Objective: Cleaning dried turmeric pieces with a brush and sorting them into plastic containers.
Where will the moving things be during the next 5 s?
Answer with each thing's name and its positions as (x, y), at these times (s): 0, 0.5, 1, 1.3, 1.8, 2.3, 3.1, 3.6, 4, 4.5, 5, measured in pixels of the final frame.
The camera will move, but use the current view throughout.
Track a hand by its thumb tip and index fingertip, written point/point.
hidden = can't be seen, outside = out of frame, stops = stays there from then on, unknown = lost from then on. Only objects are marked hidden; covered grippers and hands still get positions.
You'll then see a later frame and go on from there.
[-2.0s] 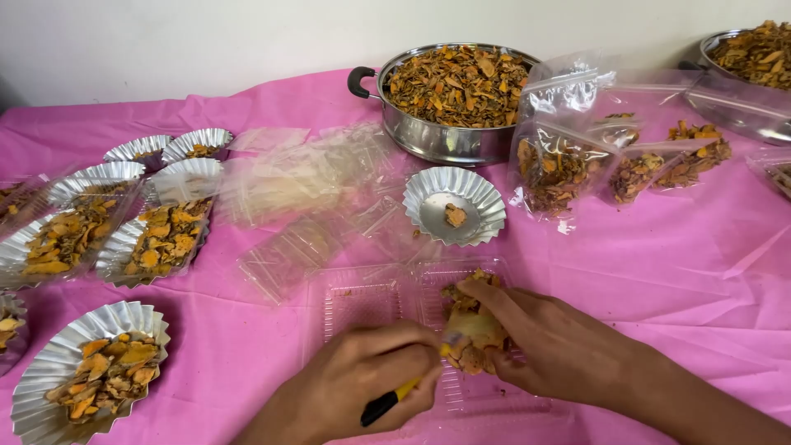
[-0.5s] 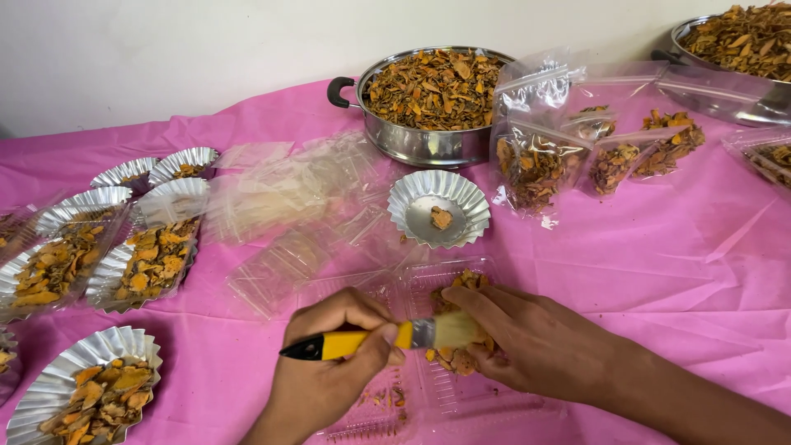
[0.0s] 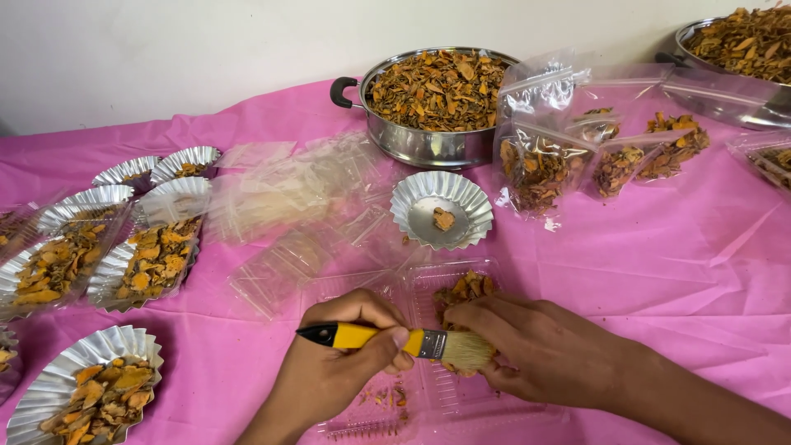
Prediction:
yellow and black paintbrush: (398, 341) (372, 314) (377, 321) (382, 323) (375, 329) (364, 329) (374, 325) (367, 329) (360, 325) (362, 311) (383, 319)
flat tan turmeric slice: (481, 350) (448, 234) stops
orange oval turmeric slice: hidden hidden hidden hidden (475, 330) (458, 289) (456, 278) (451, 271) (455, 265) (442, 276) (451, 277)
left hand: (407, 332)/(402, 339) (384, 305)/(378, 317) (388, 313)/(383, 323) (392, 317)/(388, 326) (385, 319)/(381, 329) (369, 323)/(364, 326) (383, 321)/(382, 329) (372, 321)/(367, 331) (360, 320)/(356, 325) (362, 307)/(362, 314) (388, 316)/(387, 325)
right hand: (491, 364)/(448, 317) (468, 219)/(451, 197) (484, 322)/(468, 329) (470, 366)/(470, 359) (472, 351)/(474, 354) (468, 310)/(476, 308) (472, 300)/(454, 258) (470, 297)/(453, 253) (467, 291)/(456, 244) (463, 296)/(443, 257) (459, 297)/(444, 254)

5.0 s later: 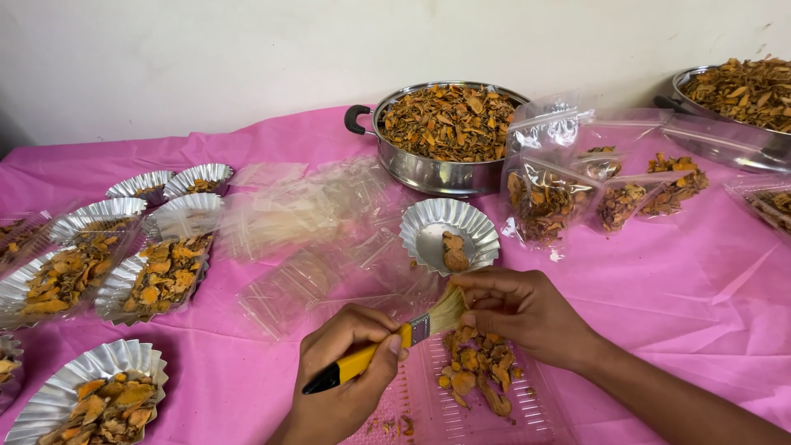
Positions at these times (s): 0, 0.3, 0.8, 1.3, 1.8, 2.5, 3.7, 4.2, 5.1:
yellow and black paintbrush: (392, 340) (386, 342) (405, 358) (395, 370) (385, 354) (390, 365) (384, 359) (389, 360) (405, 351)
orange oval turmeric slice: (459, 302) (476, 304) (466, 339) (464, 342) (463, 255) stops
broad dried turmeric slice: hidden hidden hidden hidden hidden hidden (468, 343) (470, 327) (467, 294)
left hand: (398, 337)/(396, 346) (393, 338)/(389, 343) (416, 356)/(409, 359) (401, 366)/(382, 393) (397, 351)/(384, 361) (399, 356)/(386, 364) (391, 352)/(378, 365) (394, 358)/(383, 365) (416, 354)/(406, 357)
right hand: (464, 321)/(449, 279) (466, 320)/(453, 273) (470, 360)/(441, 318) (465, 358)/(441, 329) (465, 267)/(460, 234) (469, 383)/(464, 382) (482, 358)/(444, 345) (472, 334)/(448, 326) (479, 312)/(457, 282)

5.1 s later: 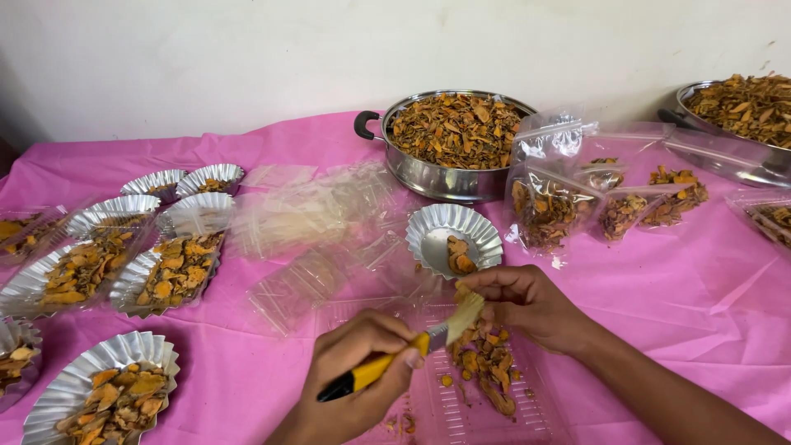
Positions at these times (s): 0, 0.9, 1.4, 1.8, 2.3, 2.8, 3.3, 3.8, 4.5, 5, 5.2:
yellow and black paintbrush: (408, 350) (413, 305) (416, 287) (423, 298) (385, 275) (407, 296) (398, 308) (409, 323) (420, 336) (415, 315) (420, 328)
broad dried turmeric slice: (468, 298) (489, 269) (486, 296) (490, 307) (454, 244) stops
long curved turmeric piece: (497, 397) (497, 397) (497, 397) (497, 397) (497, 397) (490, 386) (488, 347) (493, 331) (494, 309) stops
left hand: (418, 353)/(409, 356) (428, 299)/(412, 309) (430, 286)/(419, 290) (434, 292)/(417, 299) (395, 265)/(385, 278) (422, 287)/(404, 303) (417, 297)/(396, 312) (427, 313)/(410, 322) (429, 335)/(410, 346) (428, 313)/(423, 316) (427, 320)/(410, 337)
right hand: (480, 316)/(459, 287) (500, 285)/(483, 260) (484, 323)/(473, 266) (478, 328)/(462, 273) (482, 323)/(475, 309) (491, 400)/(513, 399) (494, 358)/(488, 366) (494, 338)/(494, 350) (504, 318)/(487, 311) (500, 312)/(479, 308) (503, 315)/(489, 303)

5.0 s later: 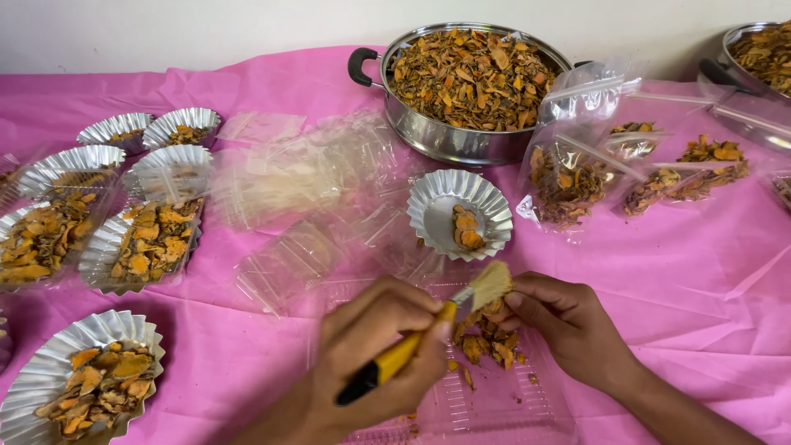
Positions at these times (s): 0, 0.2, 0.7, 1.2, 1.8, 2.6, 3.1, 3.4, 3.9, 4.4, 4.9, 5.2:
yellow and black paintbrush: (430, 329) (435, 342) (448, 331) (415, 314) (365, 265) (400, 305) (392, 324) (404, 340) (420, 330) (419, 335) (414, 339) (398, 335)
long curved turmeric piece: (501, 298) (498, 293) (511, 301) (514, 294) (466, 226) hidden hidden hidden hidden hidden hidden hidden
orange dried turmeric chip: hidden hidden hidden hidden hidden hidden (484, 304) (485, 302) (494, 297) (494, 282) (498, 300) (493, 285)
left hand: (445, 327)/(439, 332) (441, 330)/(424, 355) (463, 335)/(442, 349) (434, 311)/(420, 313) (377, 250)/(367, 274) (420, 295)/(401, 313) (401, 311)/(381, 329) (408, 332)/(395, 348) (429, 328)/(420, 339) (426, 330)/(409, 341) (422, 329)/(404, 342) (413, 322)/(393, 339)
right hand: (511, 300)/(488, 292) (512, 299)/(497, 285) (513, 299)/(497, 297) (516, 299)/(507, 306) (488, 267)/(482, 269) (471, 327)/(459, 322) (494, 304)/(478, 294) (497, 305)/(481, 294) (502, 298)/(483, 289) (509, 290)/(497, 270) (506, 305)/(493, 289) (501, 287)/(494, 285)

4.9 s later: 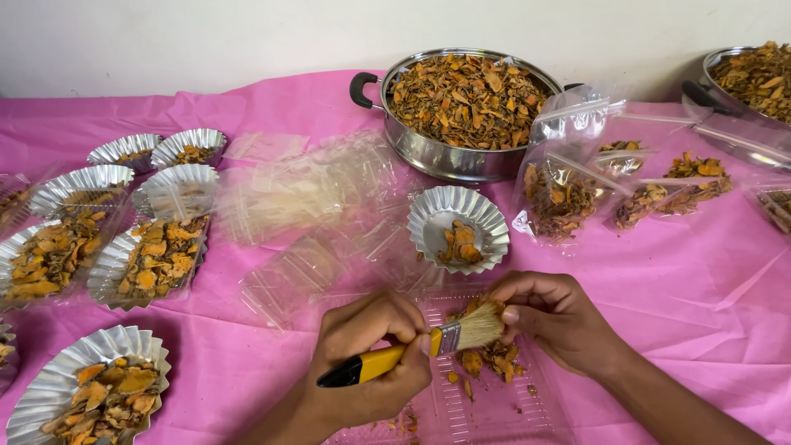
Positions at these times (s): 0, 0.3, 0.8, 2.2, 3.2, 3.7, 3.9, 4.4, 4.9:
yellow and black paintbrush: (415, 349) (400, 344) (436, 343) (409, 331) (416, 340) (411, 342) (423, 338) (432, 340) (411, 332)
orange dried turmeric chip: (494, 309) (490, 296) (494, 287) (459, 236) hidden hidden hidden hidden hidden
brownish dried turmeric slice: hidden hidden hidden hidden (472, 320) (493, 314) (493, 297) (489, 297) (496, 300)
left hand: (423, 339)/(406, 351) (414, 331)/(395, 348) (445, 335)/(424, 353) (414, 318)/(400, 337) (422, 331)/(405, 350) (426, 336)/(415, 343) (422, 333)/(415, 355) (434, 334)/(418, 356) (426, 326)/(412, 332)
right hand: (504, 316)/(491, 301) (499, 299)/(492, 297) (499, 284)/(486, 281) (479, 338)/(472, 327) (475, 326)/(460, 319) (497, 323)/(484, 304) (509, 305)/(492, 274) (504, 307)/(484, 278) (499, 306)/(483, 277)

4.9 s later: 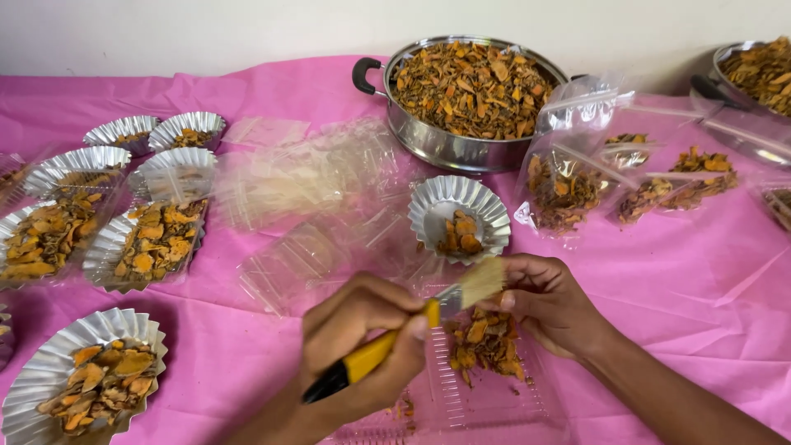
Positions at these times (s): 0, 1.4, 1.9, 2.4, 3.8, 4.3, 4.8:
yellow and black paintbrush: (412, 324) (361, 294) (386, 313) (441, 339) (419, 326) (366, 305) (387, 320)
brownish dried turmeric slice: (497, 294) (460, 230) (460, 230) hidden hidden hidden hidden
narrow dried turmeric piece: hidden hidden (478, 335) (490, 307) (507, 307) (439, 204) (448, 208)
left hand: (427, 319)/(412, 324) (372, 279)/(353, 299) (395, 301)/(373, 321) (453, 333)/(433, 348) (430, 312)/(409, 330) (380, 287)/(356, 311) (400, 304)/(375, 329)
right hand: (499, 301)/(484, 271) (479, 260)/(475, 238) (476, 331)/(485, 337) (487, 303)/(481, 285) (501, 306)/(484, 288) (479, 237)/(492, 254) (479, 329)/(487, 324)

